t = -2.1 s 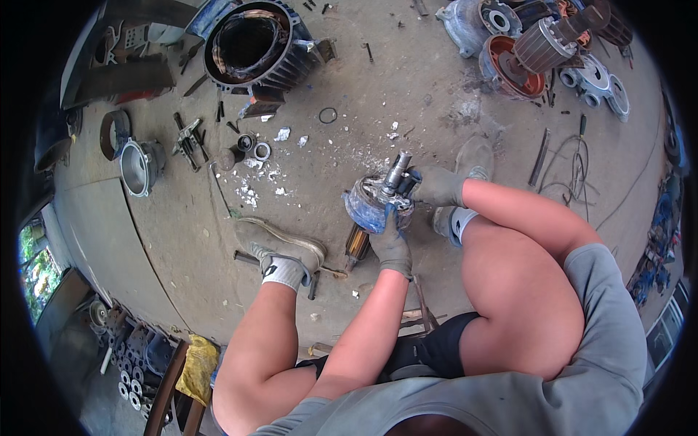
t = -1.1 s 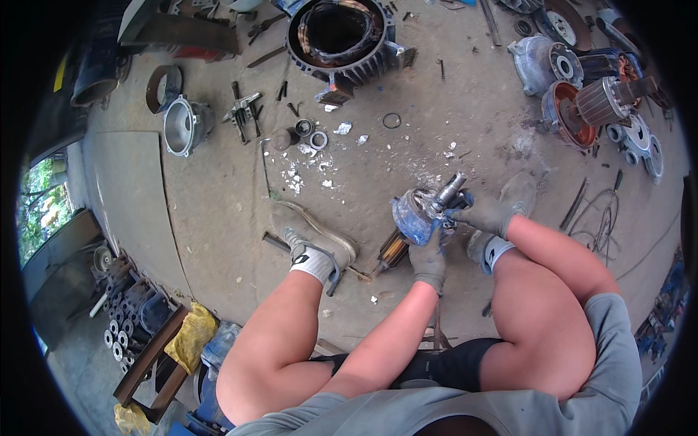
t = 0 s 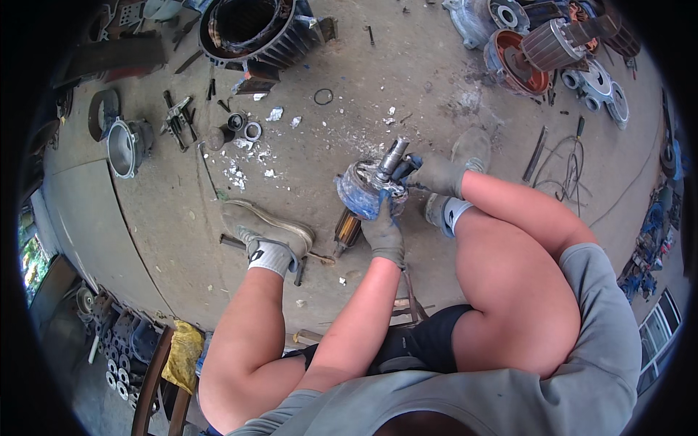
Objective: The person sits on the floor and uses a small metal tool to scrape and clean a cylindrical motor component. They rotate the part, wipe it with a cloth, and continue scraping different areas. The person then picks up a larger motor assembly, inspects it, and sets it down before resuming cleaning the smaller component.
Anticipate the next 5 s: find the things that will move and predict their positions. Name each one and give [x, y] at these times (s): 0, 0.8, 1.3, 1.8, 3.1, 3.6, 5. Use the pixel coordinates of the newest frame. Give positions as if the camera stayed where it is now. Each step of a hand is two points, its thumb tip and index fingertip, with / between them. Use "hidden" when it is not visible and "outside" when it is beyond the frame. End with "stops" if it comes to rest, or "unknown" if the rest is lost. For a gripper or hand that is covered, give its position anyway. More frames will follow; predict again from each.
motor rotor with shaft: [366, 201] [366, 201] [366, 200] [352, 193] [340, 234] [318, 218] [454, 53]
round motor end cover: [371, 191] [370, 191] [371, 191] [357, 190] [362, 186] [378, 166] [378, 181]
long thin bolt: hidden [414, 133] [394, 14] [394, 14] [394, 14] [394, 14] hidden
left hand: [383, 193]/[376, 189] [382, 194]/[374, 187] [384, 196]/[375, 188] [333, 208]/[334, 203] [341, 183]/[367, 209] [312, 193]/[300, 194] [141, 258]/[116, 205]
right hand: [402, 185]/[401, 178] [421, 128]/[424, 129] [427, 85]/[432, 76] [493, 159]/[514, 151] [512, 160]/[508, 135] [328, 271]/[316, 237] outside

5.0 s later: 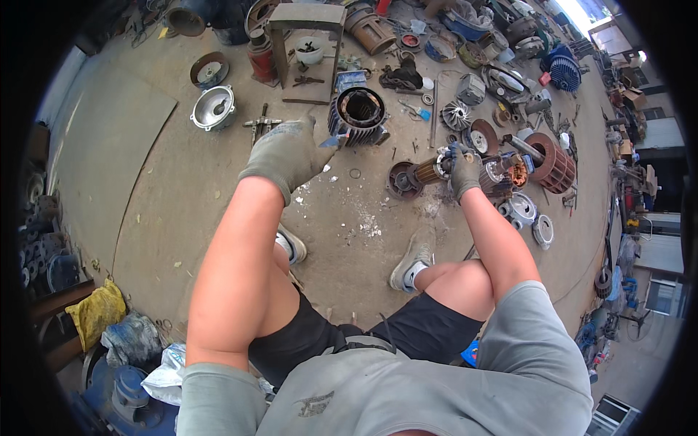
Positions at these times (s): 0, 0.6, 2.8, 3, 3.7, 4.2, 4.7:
motor rotor with shaft: [434, 171] [449, 175] [459, 205] [462, 204] [471, 210] [483, 218] [484, 217]
left hand: [335, 144]/[307, 123] [349, 136]/[333, 129] [236, 115]/[259, 193] [250, 106]/[264, 178] [258, 98]/[268, 170] [271, 106]/[258, 176] [279, 99]/[270, 176]
right hand: [453, 144]/[449, 146] [485, 140]/[478, 142] [554, 208]/[551, 219] [559, 210]/[554, 222] [570, 224]/[562, 232] [574, 230]/[563, 242] [575, 233]/[564, 246]

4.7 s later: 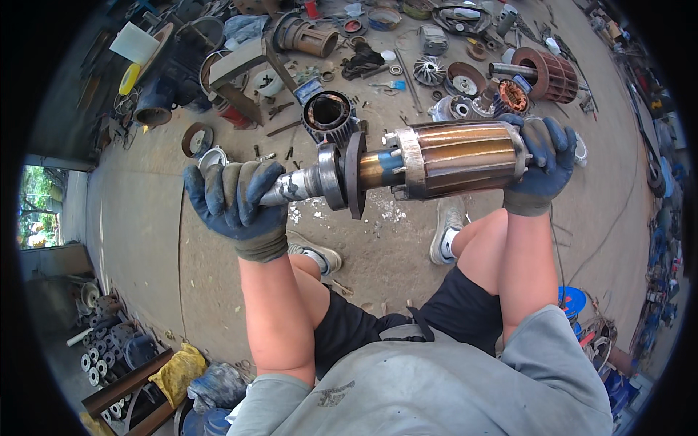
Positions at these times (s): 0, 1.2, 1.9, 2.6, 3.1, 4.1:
motor rotor with shaft: [401, 166] [393, 166] [346, 222] [349, 209] [337, 207] [317, 205]
left hand: [189, 167]/[210, 218] [177, 177]/[214, 217] [262, 163]/[288, 164] [313, 152]/[329, 174] [311, 165]/[316, 180] [291, 181]/[290, 182]
right hand: [572, 130]/[566, 152] [523, 121]/[527, 138] [371, 213]/[355, 211] [414, 179]/[402, 186] [548, 168]/[530, 151] [463, 291]/[463, 297]

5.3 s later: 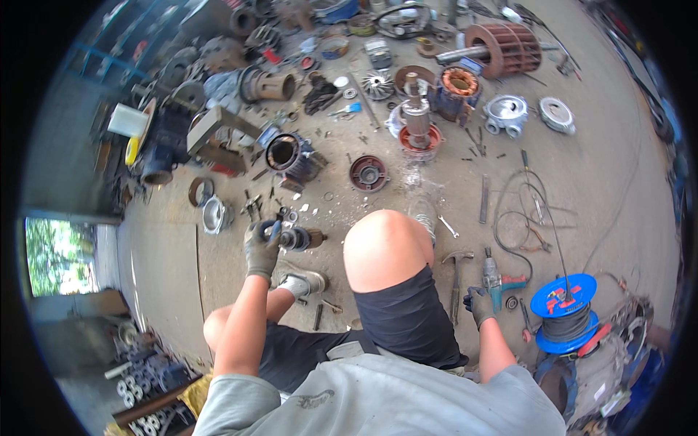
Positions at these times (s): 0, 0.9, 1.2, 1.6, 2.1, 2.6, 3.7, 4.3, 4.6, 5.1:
left hand: [279, 226]/[273, 225] [269, 217]/[261, 212] [217, 246]/[220, 225] [359, 276]/[348, 252] [171, 330]/[158, 318] [340, 315]/[325, 308] [285, 306]/[288, 311] [285, 285]/[286, 290] [273, 302]/[274, 307] [309, 288]/[308, 292]
right hand: [470, 288]/[468, 289] [500, 246]/[496, 248] [479, 243]/[482, 196] [328, 243]/[323, 246] [489, 147]/[379, 119] [498, 79]/[455, 75] [537, 216]/[526, 214] [483, 197]/[496, 193] [474, 154]/[482, 155] [480, 154]/[487, 147]

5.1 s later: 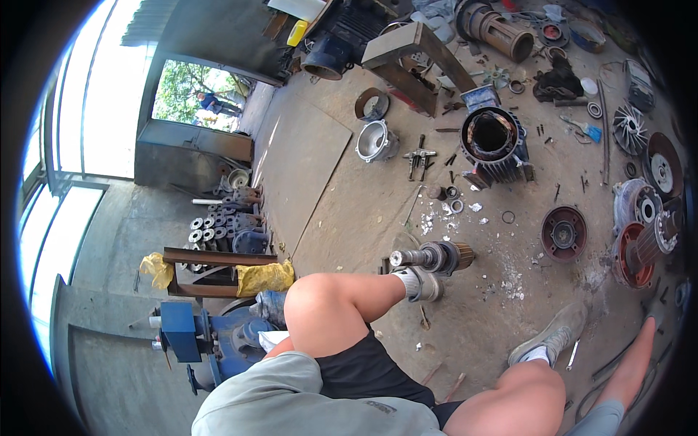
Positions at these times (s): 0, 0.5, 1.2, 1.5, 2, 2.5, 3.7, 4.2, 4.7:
dark metal pliers: hidden hidden hidden [484, 337] [426, 330] [404, 337] [475, 241] [471, 242] [470, 234]
left hand: [419, 286]/[415, 286] [444, 281]/[440, 280] [395, 412]/[403, 320] [399, 396]/[412, 362] [409, 355]/[421, 353] [404, 362]/[421, 349] [453, 273]/[453, 241] stops

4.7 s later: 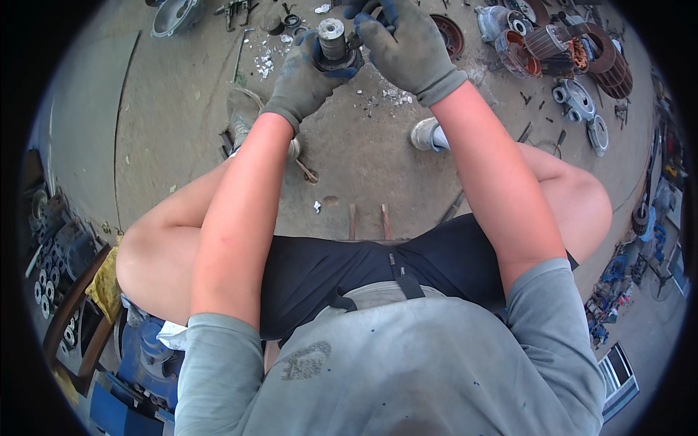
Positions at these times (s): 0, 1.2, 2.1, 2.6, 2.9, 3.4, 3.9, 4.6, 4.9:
motor rotor with shaft: [336, 51] [335, 50] [336, 49] [333, 55] [335, 49] [333, 49] [327, 43] [334, 47] [310, 50]
left hand: [356, 78]/[334, 47] [352, 76]/[330, 40] [354, 63]/[338, 28] [361, 65]/[343, 31] [355, 67]/[336, 31] [357, 68]/[341, 35] [348, 64]/[338, 43] [352, 58]/[339, 42] [341, 64]/[332, 40]
right hand: [364, 15]/outside [362, 1]/outside [359, 16]/[357, 8] [358, 14]/[364, 24] [363, 1]/[367, 17] [337, 7]/[355, 18] outside/[348, 13] [346, 5]/[347, 17] [326, 11]/[331, 8]

